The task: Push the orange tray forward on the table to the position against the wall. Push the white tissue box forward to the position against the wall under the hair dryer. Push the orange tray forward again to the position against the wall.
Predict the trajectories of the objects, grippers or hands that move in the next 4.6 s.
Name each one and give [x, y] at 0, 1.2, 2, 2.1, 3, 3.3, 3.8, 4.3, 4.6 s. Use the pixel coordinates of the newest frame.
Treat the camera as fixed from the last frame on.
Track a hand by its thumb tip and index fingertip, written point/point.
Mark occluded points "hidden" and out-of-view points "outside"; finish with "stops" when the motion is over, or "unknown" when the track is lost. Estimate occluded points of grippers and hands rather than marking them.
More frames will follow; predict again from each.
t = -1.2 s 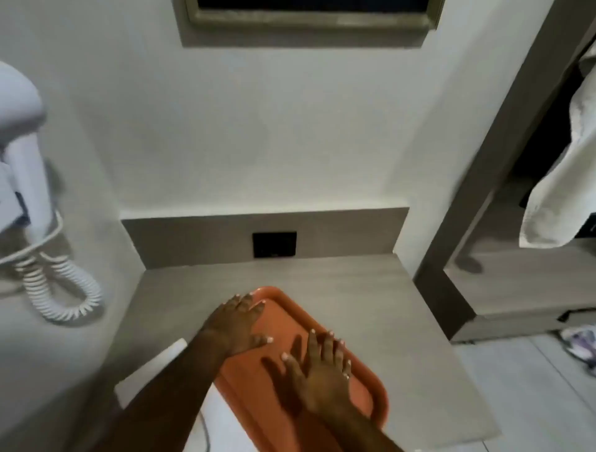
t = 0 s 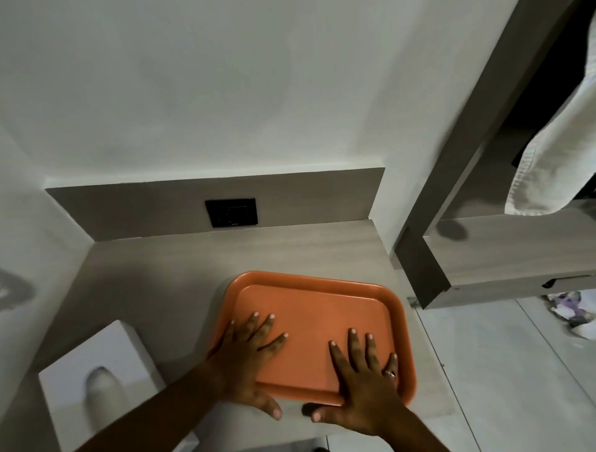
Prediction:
orange plastic tray: [312, 337] [341, 294] [322, 277] [322, 277] [322, 277] [322, 277] [322, 277] [322, 277] [333, 295]
white tissue box: [108, 401] [108, 401] [112, 378] [114, 371] [87, 347] [72, 338] [75, 335] [65, 329] [65, 329]
left hand: [280, 414]/[287, 331] [241, 350]/[207, 316] [157, 425]/[134, 365] [150, 419]/[132, 359] [119, 379]/[78, 344] [94, 366]/[52, 332] [95, 365]/[48, 328] [241, 324]/[220, 281] [318, 349]/[299, 297]
right hand: [313, 413]/[336, 337] [256, 313]/[259, 267] [134, 326]/[129, 303] [136, 320]/[134, 297] [115, 355]/[88, 298] [94, 342]/[64, 288] [91, 337]/[92, 273] [285, 314]/[307, 267] [341, 347]/[353, 297]

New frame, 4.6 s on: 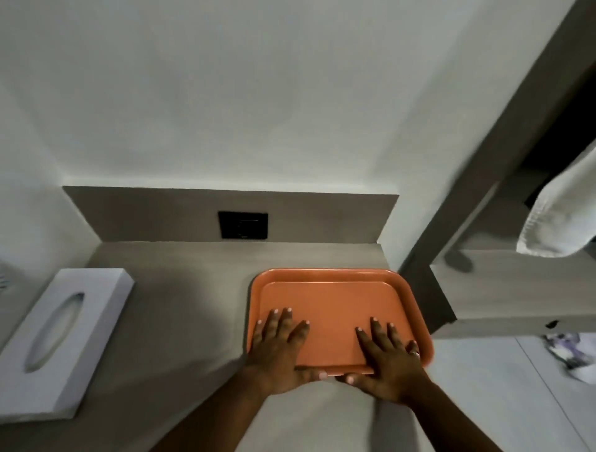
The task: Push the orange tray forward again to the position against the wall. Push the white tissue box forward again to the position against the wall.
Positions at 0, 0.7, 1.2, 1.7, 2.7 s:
orange plastic tray: [337, 318] [325, 290] [323, 284] [334, 276] [334, 276]
white tissue box: [56, 332] [56, 332] [56, 332] [56, 332] [95, 306]
left hand: [324, 375]/[306, 318] [321, 335]/[307, 289] [321, 324]/[307, 281] [247, 335]/[230, 280] [64, 407]/[74, 339]
right hand: [347, 376]/[360, 323] [339, 328]/[349, 290] [336, 319]/[347, 281] [268, 313]/[286, 270] [74, 361]/[86, 281]

